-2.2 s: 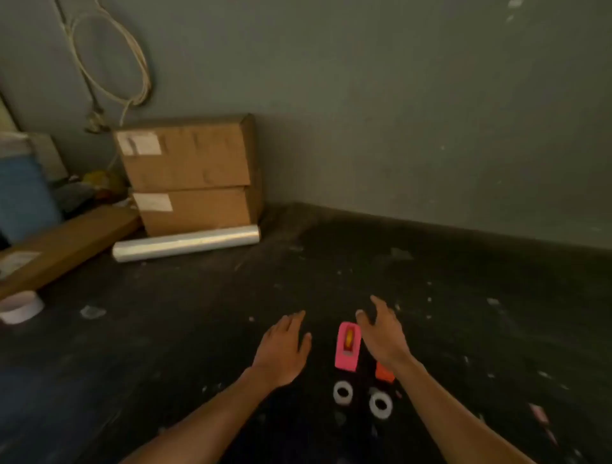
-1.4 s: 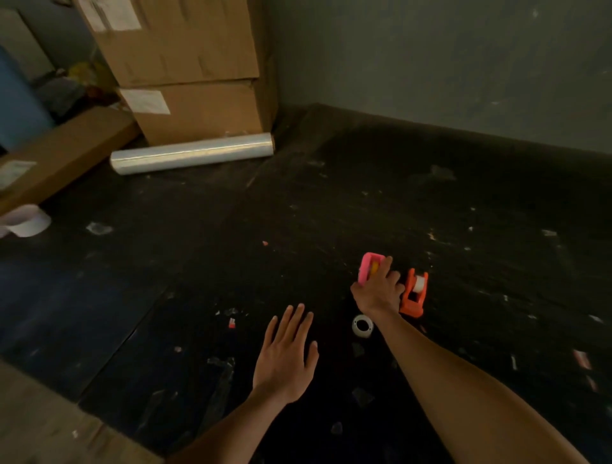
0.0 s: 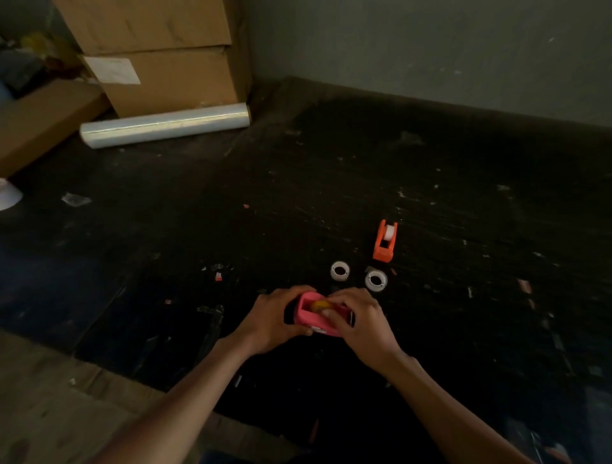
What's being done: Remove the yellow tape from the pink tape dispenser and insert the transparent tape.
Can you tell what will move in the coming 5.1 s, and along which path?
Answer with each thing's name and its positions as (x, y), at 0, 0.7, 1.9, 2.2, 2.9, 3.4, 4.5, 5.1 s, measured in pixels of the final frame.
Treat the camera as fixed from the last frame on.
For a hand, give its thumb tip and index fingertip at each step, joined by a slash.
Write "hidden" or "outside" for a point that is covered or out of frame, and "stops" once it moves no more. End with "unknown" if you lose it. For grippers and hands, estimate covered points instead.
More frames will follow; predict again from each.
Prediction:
pink tape dispenser: (321, 315) (309, 306) (309, 306) (309, 306) (309, 306) (299, 307) stops
yellow tape roll: (322, 306) (334, 301) (357, 326) stops
transparent tape roll: (376, 280) (376, 280) (372, 279) (339, 274) (328, 286) (304, 299) stops
small gray tape spindle: hidden (332, 304) (311, 283) (318, 275) (325, 289) (302, 301) hidden hidden
left hand: (314, 331)/(321, 289) (331, 319)/(332, 296) (311, 285)/(311, 272) (321, 280)/(318, 269) (319, 296)/(330, 276) (294, 303)/(297, 278) (293, 302)/(300, 291) (292, 303)/(299, 295)
right hand: (323, 312)/(321, 302) (337, 302)/(334, 302) (362, 282)/(369, 266) (342, 285)/(341, 266) (329, 284)/(333, 275) (300, 304)/(297, 293) (308, 309)/(300, 300) (348, 320)/(335, 309)

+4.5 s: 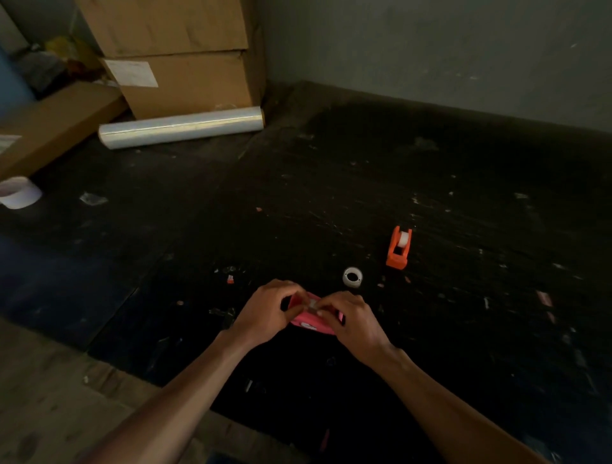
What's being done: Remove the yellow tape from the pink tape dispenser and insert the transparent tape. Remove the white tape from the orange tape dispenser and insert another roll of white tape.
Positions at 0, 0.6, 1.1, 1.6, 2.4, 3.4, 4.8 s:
pink tape dispenser: (315, 314) (316, 314) (317, 315) (315, 314) (338, 235) (347, 234) (347, 234)
orange tape dispenser body: (399, 248) (399, 248) (399, 248) (399, 248) (399, 248) (397, 239) (339, 316)
orange dispenser side panel: (393, 246) (393, 246) (393, 246) (393, 246) (393, 246) (394, 237) (328, 312)
transparent tape roll: (314, 306) (315, 307) (315, 307) (312, 307) (346, 226) stops
white tape roll: (404, 239) (404, 239) (404, 239) (404, 239) (404, 239) (404, 236) (340, 302)
left hand: (305, 308)/(312, 297) (304, 309)/(312, 301) (303, 310)/(312, 302) (280, 301)/(282, 272) (277, 293)/(273, 270) (278, 293)/(272, 270) (335, 311)/(333, 276)
right hand: (320, 315)/(312, 305) (361, 328)/(348, 316) (347, 331)/(341, 325) (340, 306)/(333, 285) (325, 232)/(352, 212) (382, 243)/(417, 228) (342, 315)/(342, 278)

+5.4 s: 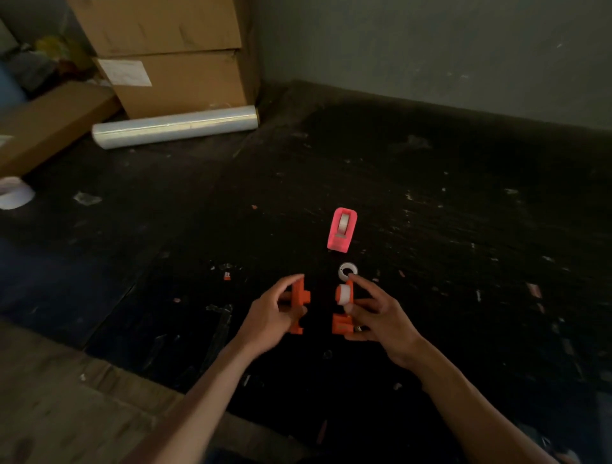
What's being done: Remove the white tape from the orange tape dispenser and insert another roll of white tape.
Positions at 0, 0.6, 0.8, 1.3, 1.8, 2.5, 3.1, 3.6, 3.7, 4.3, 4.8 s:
orange tape dispenser body: (344, 311) (339, 310) (335, 312) (355, 299) (392, 284) (416, 289) (392, 296) (372, 293) (374, 292) (370, 298) (369, 302)
orange dispenser side panel: (298, 305) (276, 304) (268, 304) (268, 304) (268, 304) (268, 304) (268, 304) (268, 304) (268, 304) (268, 304) (276, 299)
off-white tape roll: (348, 272) (348, 272) (348, 272) (348, 272) (348, 272) (347, 268) (356, 274) (369, 271) (370, 272) (369, 282) (372, 285)
white tape roll: (343, 295) (337, 293) (335, 294) (309, 303) (313, 317) hidden hidden hidden hidden hidden (307, 315)
left hand: (307, 305)/(307, 273) (307, 300)/(307, 263) (334, 290)/(334, 269) (316, 304)/(323, 288) (318, 322)/(329, 299) (355, 288)/(363, 256) (367, 278)/(358, 265) (372, 269)/(363, 270) (374, 269)/(365, 269) (373, 270)/(376, 271) (298, 292)/(297, 270)
right hand: (346, 305)/(347, 274) (342, 306)/(342, 272) (338, 306)/(341, 272) (357, 295)/(364, 266) (395, 279)/(410, 257) (419, 282)/(436, 262) (393, 292)/(407, 265) (374, 294)/(385, 262) (376, 293)/(387, 260) (372, 297)/(379, 260) (373, 297)/(381, 268)

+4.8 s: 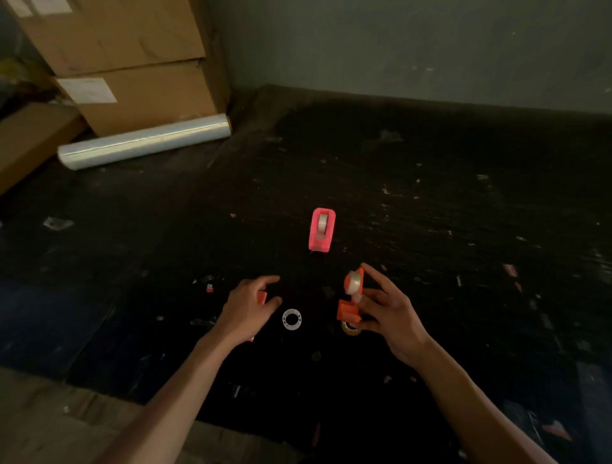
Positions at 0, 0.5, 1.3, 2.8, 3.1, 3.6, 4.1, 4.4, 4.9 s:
orange tape dispenser body: (351, 299) (342, 303) (332, 305) (332, 346) (330, 347) (329, 347) stops
orange dispenser side panel: (258, 306) (259, 309) (317, 301) (325, 355) stops
off-white tape roll: (353, 282) (344, 287) (332, 289) (325, 341) (325, 341) (325, 342) (322, 340) stops
left hand: (281, 297)/(279, 274) (269, 311)/(269, 279) (327, 298)/(327, 263) (323, 352)/(324, 329) (322, 349)/(325, 327) (320, 352)/(325, 327) (317, 353)/(323, 325) (318, 352)/(323, 330) (318, 349)/(324, 320)
right hand: (355, 294)/(361, 264) (346, 298)/(351, 268) (336, 301)/(337, 268) (332, 351)/(328, 326) (327, 345)/(325, 332) (320, 345)/(322, 330) (326, 334)/(321, 330) (316, 341)/(312, 328) (326, 344)/(321, 340)

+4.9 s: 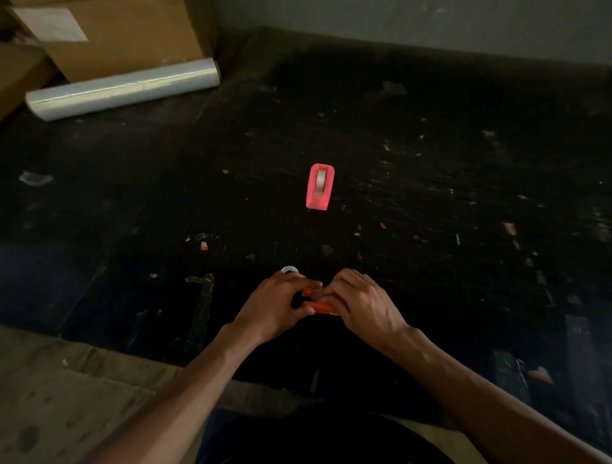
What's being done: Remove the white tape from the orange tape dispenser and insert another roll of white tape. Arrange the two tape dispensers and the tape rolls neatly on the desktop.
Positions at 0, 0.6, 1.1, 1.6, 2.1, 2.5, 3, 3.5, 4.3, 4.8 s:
orange tape dispenser body: (323, 302) (325, 299) (325, 299) (323, 297) (315, 291) (357, 202) (365, 189) stops
orange dispenser side panel: (322, 308) (321, 305) (321, 305) (320, 303) (312, 296) (351, 200) (359, 185) (357, 190) stops
yellow tape roll: (349, 278) (349, 278) (349, 278) (349, 278) (349, 278) (349, 278) (349, 278) (349, 278) (315, 244) (274, 189)
off-white tape roll: (318, 294) (315, 292) (314, 292) (313, 290) (313, 284) (364, 192) (367, 181) stops
white tape roll: (290, 274) (290, 274) (290, 274) (290, 274) (290, 274) (290, 274) (290, 274) (290, 274) (265, 230) (251, 184)
left hand: (316, 304)/(322, 277) (308, 303)/(313, 274) (308, 305)/(314, 274) (306, 296)/(302, 261) (271, 261)/(266, 239) (272, 259)/(267, 237) (269, 256)/(267, 235) (278, 263)/(280, 253) (271, 237)/(269, 215) (254, 190)/(252, 172)
right hand: (325, 298)/(320, 295) (358, 302)/(351, 297) (357, 306)/(350, 301) (357, 264)/(350, 255) (313, 301)/(304, 266) (346, 202)/(366, 185) (348, 180)/(380, 176) (365, 254)/(370, 238) (310, 254)/(313, 227) (270, 194)/(273, 179)

